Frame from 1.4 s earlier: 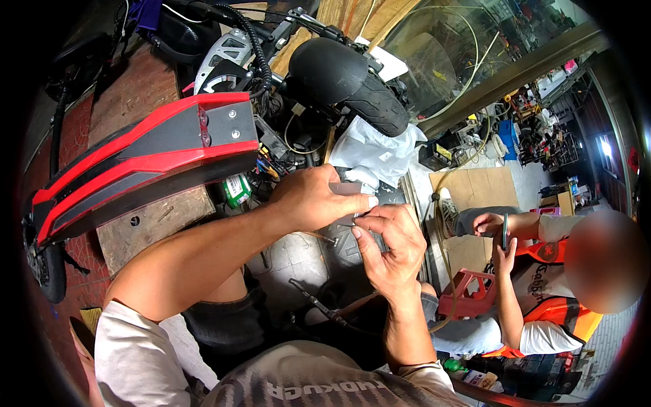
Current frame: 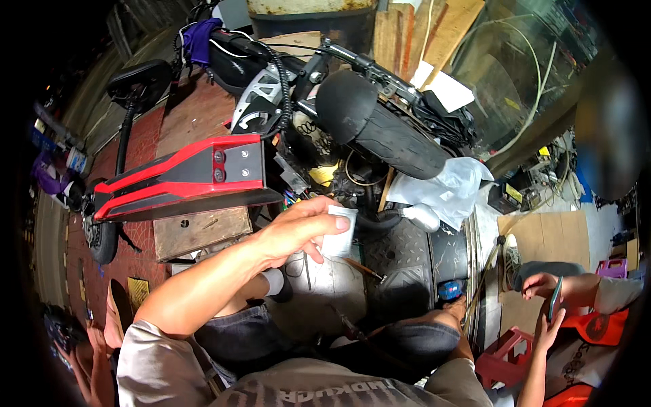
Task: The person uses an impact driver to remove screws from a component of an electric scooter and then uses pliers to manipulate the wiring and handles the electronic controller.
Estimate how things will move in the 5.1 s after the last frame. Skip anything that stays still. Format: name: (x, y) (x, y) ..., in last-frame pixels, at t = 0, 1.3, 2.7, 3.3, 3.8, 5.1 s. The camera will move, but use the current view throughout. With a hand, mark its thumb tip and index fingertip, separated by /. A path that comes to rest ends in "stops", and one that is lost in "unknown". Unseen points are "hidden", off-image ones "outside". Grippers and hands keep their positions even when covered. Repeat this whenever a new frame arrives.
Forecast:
silver metal controller box: (339, 231) (341, 217) (370, 227) (374, 228) stops
blue cordless impact driver: (451, 290) (436, 361) (413, 336) (416, 324) (412, 318) (415, 312)
left hand: (342, 222)/(345, 216) (355, 233)/(361, 203) (385, 260)/(367, 206) (390, 257)/(364, 194) (389, 254)/(360, 200) (389, 250)/(359, 199)
right hand: (445, 306)/(463, 299) (379, 353)/(404, 331) (366, 347)/(390, 337) (378, 340)/(398, 329) (376, 336)/(398, 322) (380, 332)/(398, 317)

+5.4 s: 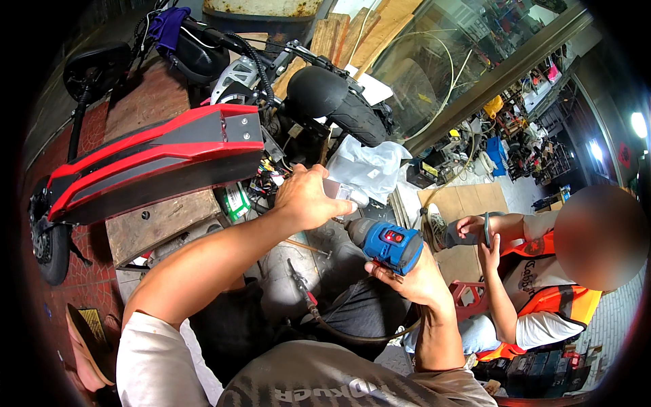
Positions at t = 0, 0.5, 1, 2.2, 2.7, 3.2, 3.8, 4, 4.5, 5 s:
silver metal controller box: (335, 191) (329, 190) (329, 190) (316, 195) (314, 192) (312, 193) (314, 192) (317, 192) (319, 185) (324, 211)
blue cordless impact driver: (388, 243) (383, 239) (384, 240) (334, 310) (343, 312) (346, 317) (337, 321) (336, 323) (332, 312) (402, 279)
left hand: (352, 209)/(318, 175) (349, 206)/(316, 177) (349, 206)/(316, 178) (333, 199)/(309, 183) (335, 191)/(315, 183) (336, 194)/(314, 184) (336, 190)/(318, 183) (338, 189)/(320, 184) (341, 172)/(325, 176) (344, 207)/(329, 192)
right hand: (369, 269)/(377, 253) (367, 268)/(374, 247) (368, 268)/(375, 248) (338, 360)/(310, 308) (377, 319)/(322, 302) (375, 324)/(325, 306) (366, 329)/(310, 311) (370, 351)/(309, 318) (304, 343)/(301, 325) (360, 291)/(371, 273)

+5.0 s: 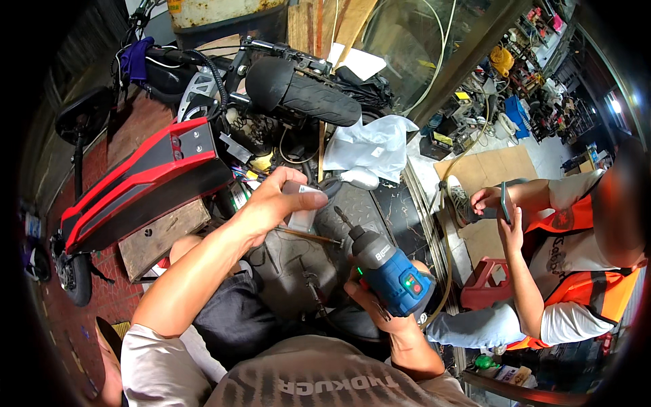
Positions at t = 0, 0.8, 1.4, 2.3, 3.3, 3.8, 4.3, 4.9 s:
silver metal controller box: (301, 206) (296, 204) (302, 212) (309, 210) (312, 212) (309, 218) (306, 221) (303, 221)
blue cordless impact driver: (392, 275) (378, 287) (377, 293) (379, 288) (397, 281) (396, 286) (391, 287) (391, 286)
left hand: (319, 199)/(307, 183) (314, 225)/(302, 183) (321, 236)/(306, 189) (330, 226)/(303, 184) (330, 229)/(308, 189) (325, 235)/(308, 199) (324, 240)/(306, 202) (322, 240)/(302, 203)
right hand: (345, 290)/(353, 270) (338, 299)/(347, 276) (359, 301)/(363, 274) (350, 294)/(358, 278) (354, 298)/(377, 268) (357, 303)/(377, 272) (353, 304)/(365, 277) (351, 305)/(366, 275)

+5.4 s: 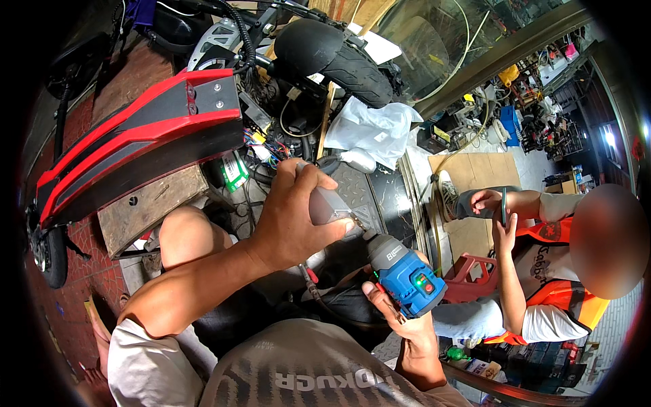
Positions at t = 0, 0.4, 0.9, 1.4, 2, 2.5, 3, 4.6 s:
blue cordless impact driver: (406, 277) (403, 277) (415, 279) (391, 284) (391, 289) (395, 289) (394, 289) (389, 292)
right hand: (365, 291)/(380, 266) (363, 292)/(380, 269) (367, 295)/(383, 265) (353, 290)/(363, 275) (361, 294)/(369, 275) (360, 300)/(370, 278) (356, 301)/(366, 282) (361, 300)/(370, 275)

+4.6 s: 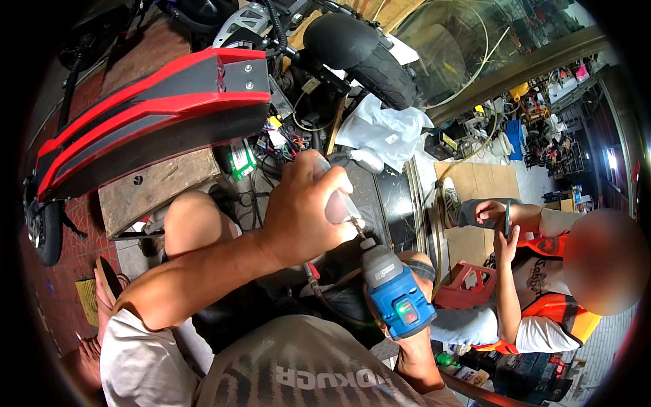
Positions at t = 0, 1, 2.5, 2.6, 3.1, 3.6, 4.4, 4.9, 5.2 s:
silver metal controller box: (337, 200) (316, 198) (328, 179) (332, 179) (340, 172) stops
blue cordless impact driver: (397, 292) (351, 260) (379, 286) stops
left hand: (350, 221)/(341, 190) (318, 211)/(327, 165) (313, 160)/(339, 156) (315, 161)/(343, 156) (323, 155)/(352, 153) (321, 156)/(349, 157) stops
right hand: (368, 298)/(378, 274) (347, 274)/(358, 243) (340, 288)/(350, 281) (338, 287)/(348, 279) (334, 286)/(344, 284) (333, 287)/(345, 285) (337, 291)/(347, 272) (337, 284)/(346, 276) (337, 284)/(346, 276)

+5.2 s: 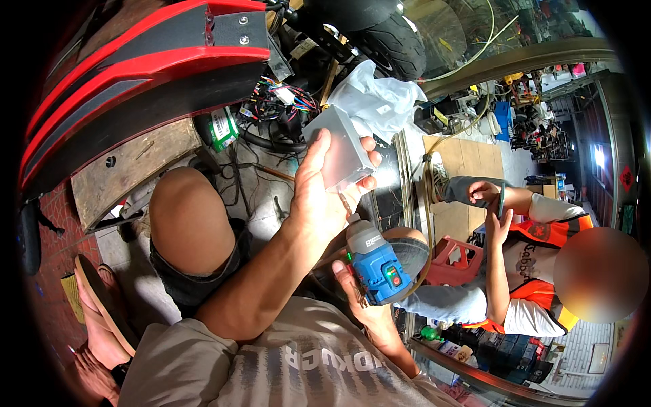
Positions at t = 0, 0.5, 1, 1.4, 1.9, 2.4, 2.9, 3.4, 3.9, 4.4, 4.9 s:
silver metal controller box: (339, 149) (334, 144) (335, 149) (327, 150) (330, 159) (330, 163) (330, 164) (327, 166) (292, 166) (292, 166) (286, 173)
blue cordless impact driver: (376, 264) (368, 257) (371, 254) (366, 255) (365, 268) (363, 274) (363, 275) (362, 270) (404, 251) (406, 228) (403, 222)
left hand: (318, 130)/(351, 130) (316, 128)/(347, 125) (328, 134)/(346, 122) (307, 115)/(331, 120) (310, 122)/(335, 123) (311, 127)/(333, 127) (311, 127)/(333, 127) (305, 126)/(329, 131) (299, 146)/(291, 153) (285, 143)/(318, 141) (283, 138)/(299, 143)
right hand: (334, 265)/(343, 256) (328, 258)/(343, 253) (332, 256)/(344, 258) (328, 258)/(340, 260) (327, 268)/(334, 272) (327, 273)/(335, 274) (326, 274)/(336, 270) (328, 275)/(340, 264) (368, 254)/(378, 238) (384, 233)/(376, 220) (383, 228)/(375, 216)

